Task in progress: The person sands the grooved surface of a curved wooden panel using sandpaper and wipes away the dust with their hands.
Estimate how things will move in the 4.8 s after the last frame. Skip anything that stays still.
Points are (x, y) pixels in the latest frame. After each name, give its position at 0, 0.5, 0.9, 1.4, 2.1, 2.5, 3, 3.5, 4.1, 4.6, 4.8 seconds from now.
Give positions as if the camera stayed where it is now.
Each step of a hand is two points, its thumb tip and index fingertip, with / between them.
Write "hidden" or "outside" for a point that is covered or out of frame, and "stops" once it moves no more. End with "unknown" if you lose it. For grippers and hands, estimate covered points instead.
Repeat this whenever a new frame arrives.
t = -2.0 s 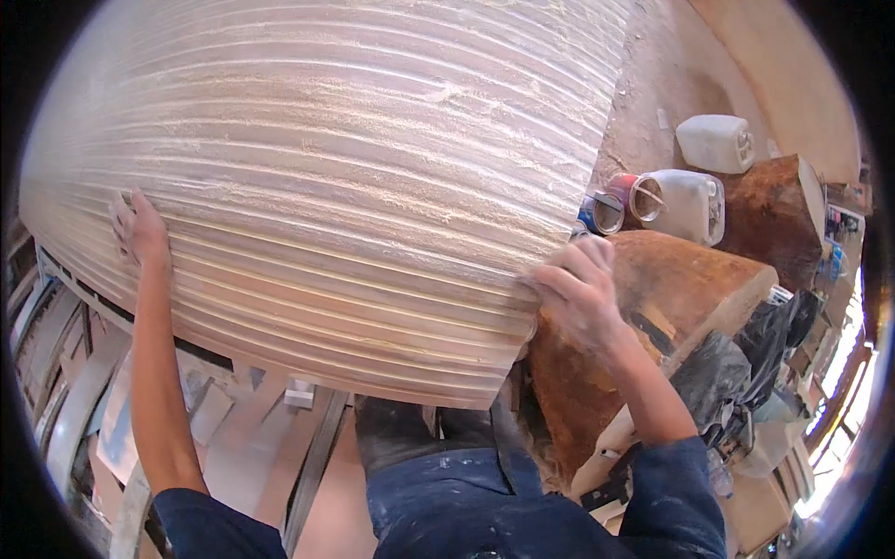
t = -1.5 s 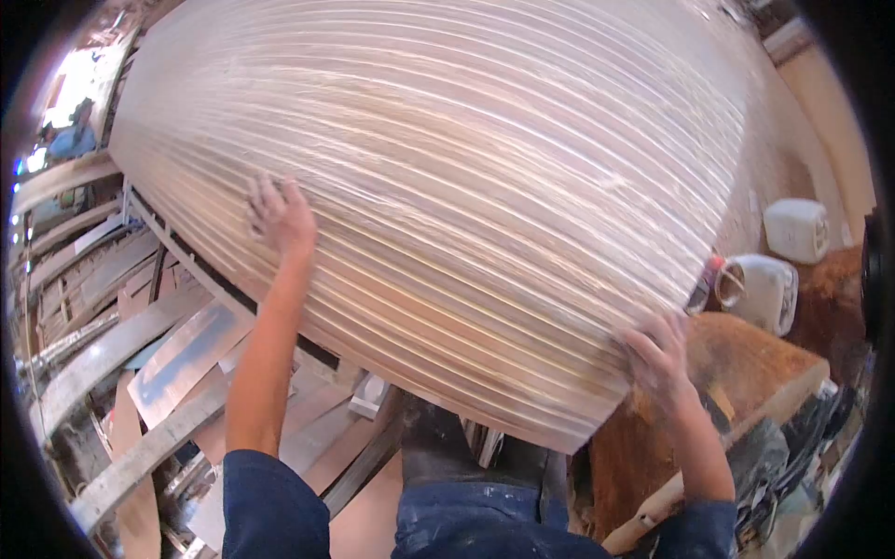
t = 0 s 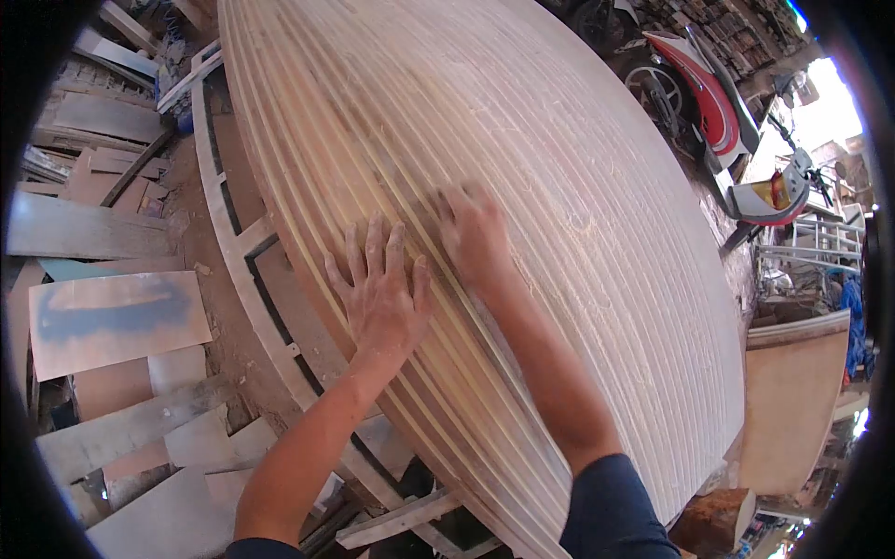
small folded piece of dark sandpaper: (445, 205) (444, 185) (434, 179) (446, 185) (455, 212) (524, 325) (584, 432) (584, 428) (582, 428) (592, 448) (596, 456)
right hand: (446, 206)/(448, 198) (444, 201)/(453, 195) (432, 192)/(445, 187) (443, 196)/(450, 190) (464, 226)/(467, 214) (520, 325)/(523, 314) (573, 425)/(575, 413) (579, 428)/(584, 421) (577, 431)/(581, 418) (555, 391)/(557, 370) (588, 456)/(591, 442)

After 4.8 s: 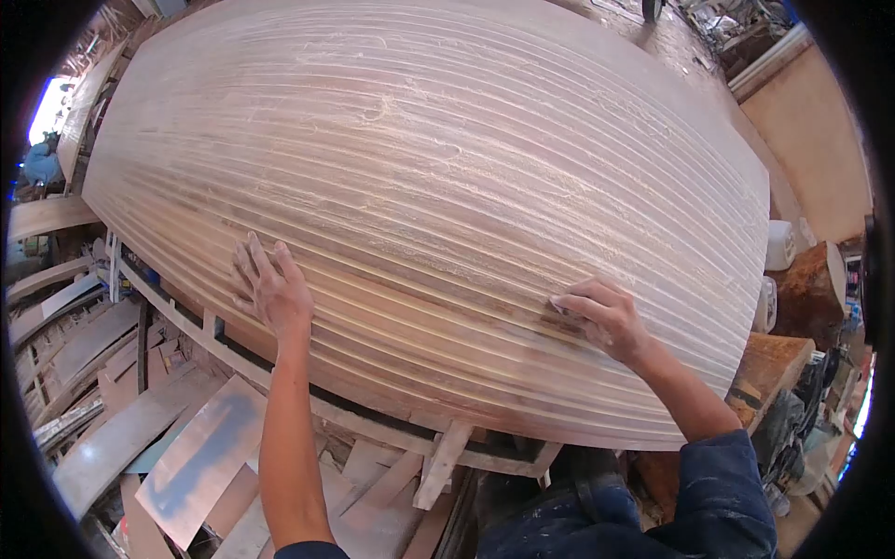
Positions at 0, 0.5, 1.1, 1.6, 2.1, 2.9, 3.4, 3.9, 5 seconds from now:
small folded piece of dark sandpaper: (561, 306) (599, 328) (643, 338) (545, 289) (410, 228) (757, 412) (751, 410) (657, 333) (632, 334)
left hand: (279, 247)/(248, 236) (278, 247)/(247, 236) (268, 251)/(244, 236) (260, 255)/(241, 237) (303, 244)/(283, 221) (724, 399)/(725, 366) (659, 363)/(662, 346) (400, 252)/(380, 236) (296, 210)/(274, 199)
right hand: (555, 310)/(539, 295) (594, 330)/(582, 313) (645, 341)/(636, 331) (570, 308)/(556, 296) (420, 261)/(418, 255) (756, 408)/(756, 401) (747, 408)/(745, 397) (659, 350)/(657, 336) (631, 336)/(624, 326)

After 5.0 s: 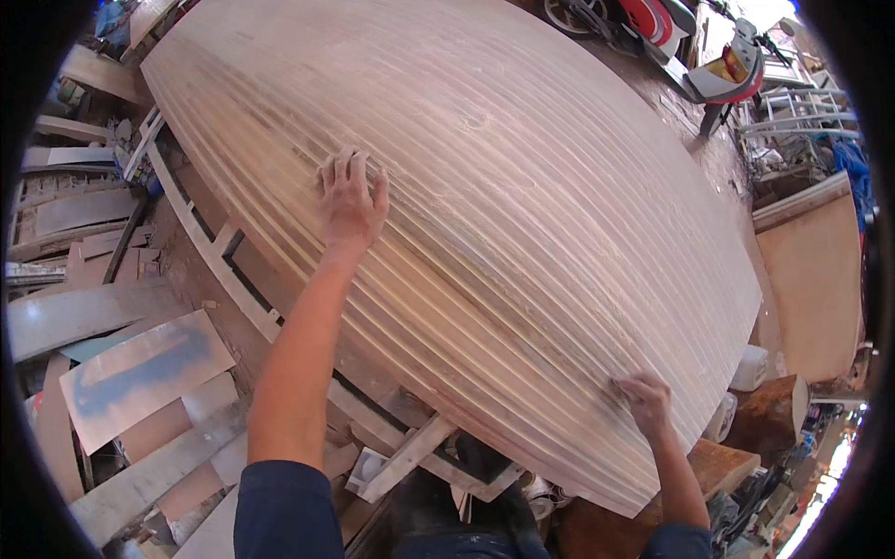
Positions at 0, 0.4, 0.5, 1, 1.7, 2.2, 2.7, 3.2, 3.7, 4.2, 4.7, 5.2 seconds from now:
small folded piece of dark sandpaper: (618, 386) (490, 268) (420, 201) (466, 242) hidden hidden (338, 137) (226, 53) (225, 52) (213, 46) (230, 57) (265, 80)
left hand: (381, 171)/(362, 153) (381, 170)/(361, 151) (375, 166)/(354, 144) (272, 142)/(264, 120) (245, 96)/(235, 82) (242, 100)/(234, 84) (240, 100)/(234, 86) (193, 86)/(202, 75) (183, 68)/(186, 62) stops
right hand: (616, 387)/(614, 376) (505, 277)/(485, 257) (430, 209)/(419, 198) (465, 241)/(449, 223) (257, 84)/(257, 86) (280, 102)/(277, 97) (337, 149)/(331, 133) (223, 59)/(223, 60) (215, 62)/(217, 57) (214, 57)/(211, 51) (227, 66)/(225, 61) (253, 93)/(253, 78)

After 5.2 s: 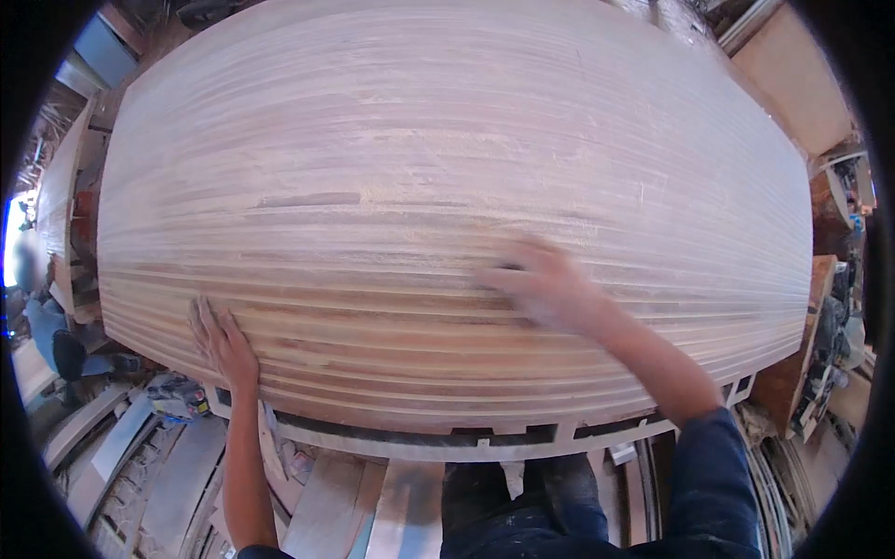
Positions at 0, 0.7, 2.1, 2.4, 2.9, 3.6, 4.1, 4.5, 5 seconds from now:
small folded piece of dark sandpaper: (506, 268) hidden (718, 286) (610, 270) (591, 270) (471, 259) (578, 272) (535, 278) (430, 277)
left hand: (221, 313)/(197, 297) (399, 291)/(386, 254) (325, 299)/(304, 277) (328, 297)/(307, 275) (330, 298)/(309, 276) (326, 298)/(305, 276) (330, 297)/(304, 276) (270, 286)/(240, 279) (264, 283)/(232, 282)
right hand: (499, 295)/(473, 276) (511, 298)/(498, 283) (716, 300)/(709, 288) (629, 291)/(615, 279) (601, 289)/(588, 282) (496, 281)/(473, 274) (574, 286)/(568, 276) (508, 282)/(496, 276) (435, 280)/(422, 274)

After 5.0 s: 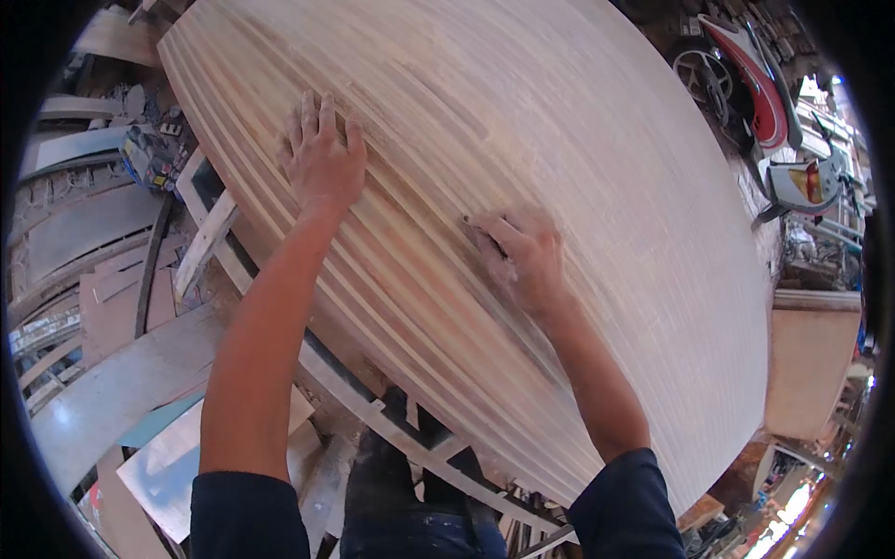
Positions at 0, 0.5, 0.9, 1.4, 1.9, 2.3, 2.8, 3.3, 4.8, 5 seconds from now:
small folded piece of dark sandpaper: (489, 240) (507, 255) (512, 246) (517, 252) (514, 257) (506, 244) (503, 243) (505, 239) (570, 346) (614, 401)
right hand: (490, 246)/(486, 233) (484, 241)/(482, 230) (496, 245)/(496, 236) (494, 235)/(497, 229) (490, 241)/(491, 234) (493, 238)/(497, 233) (493, 241)/(496, 234) (494, 237)/(496, 233) (561, 358)/(563, 335) (604, 409)/(611, 393)

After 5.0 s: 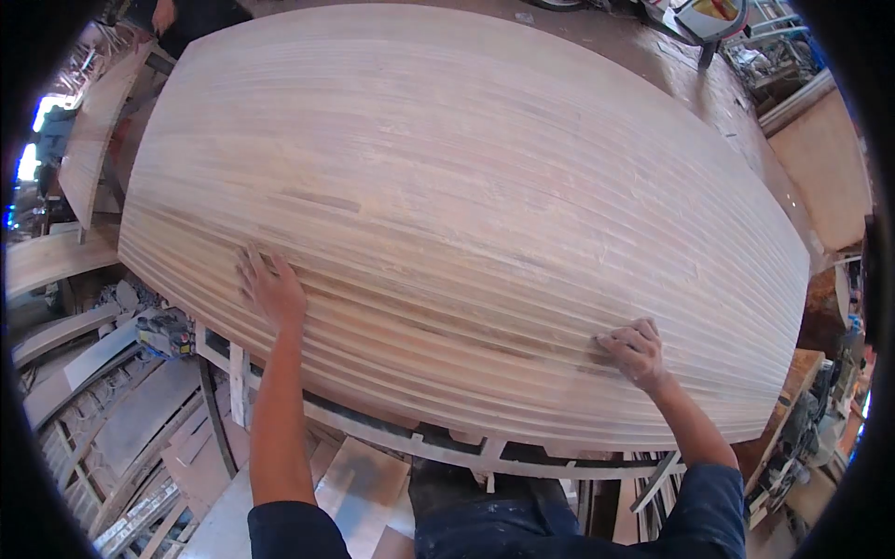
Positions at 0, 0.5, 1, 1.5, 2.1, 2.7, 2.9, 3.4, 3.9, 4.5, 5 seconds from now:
small folded piece of dark sandpaper: (604, 342) (397, 274) (460, 299) (286, 239) (224, 224) (229, 231) (291, 247) (310, 255) (250, 217) (218, 223) (381, 280)
right hand: (600, 354)/(594, 337) (407, 297)/(390, 279) (462, 306)/(450, 297) (296, 253)/(280, 239) (228, 228)/(225, 221) (232, 230)/(226, 225) (288, 248)/(279, 239) (311, 259)/(303, 249) (250, 237)/(242, 225) (227, 229)/(219, 222) (377, 270)/(371, 269)

